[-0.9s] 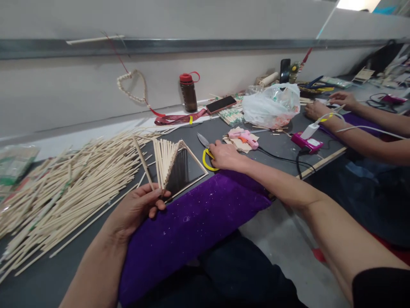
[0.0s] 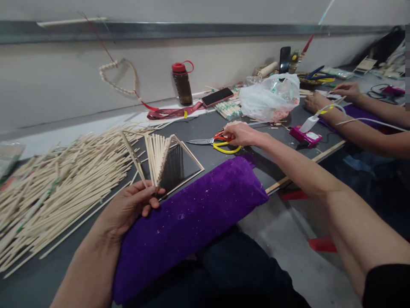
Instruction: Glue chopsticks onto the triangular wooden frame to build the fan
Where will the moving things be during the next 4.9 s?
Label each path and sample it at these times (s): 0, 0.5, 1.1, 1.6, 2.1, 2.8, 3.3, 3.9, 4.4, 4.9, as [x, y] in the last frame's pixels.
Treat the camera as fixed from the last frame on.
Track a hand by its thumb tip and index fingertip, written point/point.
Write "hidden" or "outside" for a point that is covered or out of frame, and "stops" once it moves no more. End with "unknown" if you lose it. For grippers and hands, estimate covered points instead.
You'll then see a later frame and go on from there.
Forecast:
pink hot glue gun: [238, 129] [237, 129] [245, 122] [250, 111] [255, 43] [151, 89] [159, 103] [162, 110] stops
right hand: [232, 144]/[225, 139] [246, 137]/[250, 137] [252, 125]/[253, 130] [259, 117]/[259, 121] [252, 77]/[245, 85] [173, 116]/[166, 108] [174, 116]/[173, 110] [177, 121]/[178, 112] [172, 124]/[174, 114] [174, 124]/[177, 113]

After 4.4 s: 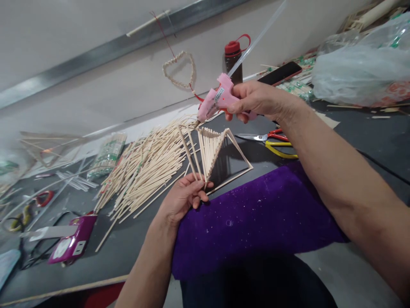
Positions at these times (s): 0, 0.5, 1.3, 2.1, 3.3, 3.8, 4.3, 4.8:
pink hot glue gun: [218, 98] [218, 99] [217, 99] [217, 99] [217, 99] [216, 100] [215, 99] [216, 87]
right hand: [227, 114]/[231, 101] [229, 113]/[234, 99] [224, 116]/[228, 111] [224, 117]/[225, 112] [225, 117]/[226, 111] [223, 117]/[226, 113] [222, 117]/[225, 112] [227, 102]/[226, 101]

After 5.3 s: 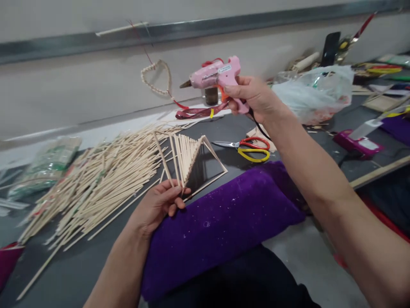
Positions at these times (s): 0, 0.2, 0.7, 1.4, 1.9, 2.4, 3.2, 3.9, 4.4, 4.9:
pink hot glue gun: [219, 76] [251, 95] [264, 124] [269, 126] [273, 133] stops
right hand: [223, 90]/[225, 93] [253, 105]/[255, 107] [265, 127]/[265, 131] [270, 131]/[275, 136] [210, 125]/[210, 129] [170, 128]/[174, 133] [171, 134]/[171, 139] [171, 135]/[176, 141] [176, 134]/[181, 138] [176, 130]/[181, 139]

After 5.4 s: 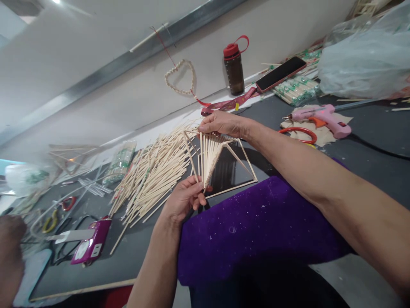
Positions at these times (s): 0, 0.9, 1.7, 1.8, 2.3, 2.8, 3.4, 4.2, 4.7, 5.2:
left hand: [208, 185]/[206, 186] [207, 183]/[208, 187] [206, 188]/[208, 188] [207, 188]/[207, 190] [209, 191]/[210, 191] [211, 193]/[213, 192] [211, 192]/[215, 193] [213, 193]/[215, 195] [216, 190]/[216, 197] [220, 184]/[219, 190]
right hand: [198, 131]/[201, 138] [197, 134]/[203, 138] [196, 135]/[203, 137] [196, 136]/[203, 137] [196, 136]/[203, 138] [196, 137]/[202, 139] [195, 137]/[202, 140] [196, 136]/[202, 139] [193, 138]/[202, 140] [193, 133]/[198, 139]

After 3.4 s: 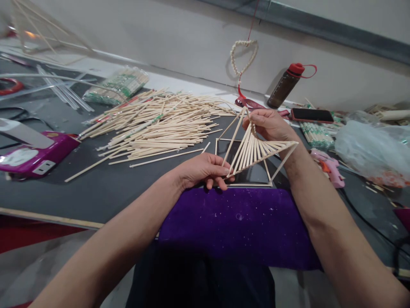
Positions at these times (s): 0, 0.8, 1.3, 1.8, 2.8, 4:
left hand: [233, 173]/[233, 176] [235, 175]/[232, 178] [236, 173]/[230, 179] [241, 171]/[235, 176] [243, 174]/[236, 175] [243, 174]/[236, 176]
right hand: [250, 117]/[246, 123] [250, 117]/[246, 123] [252, 115]/[246, 123] [255, 112]/[241, 120] [251, 107]/[245, 120] [247, 116]/[245, 119]

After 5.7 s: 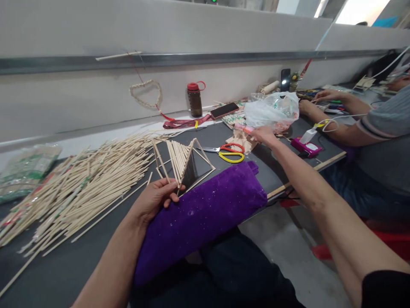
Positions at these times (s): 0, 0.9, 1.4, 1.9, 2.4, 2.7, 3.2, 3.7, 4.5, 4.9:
pink hot glue gun: hidden [229, 146] [219, 176] [212, 189] [203, 204] [202, 205] [197, 206] [196, 208] [194, 212] [224, 179]

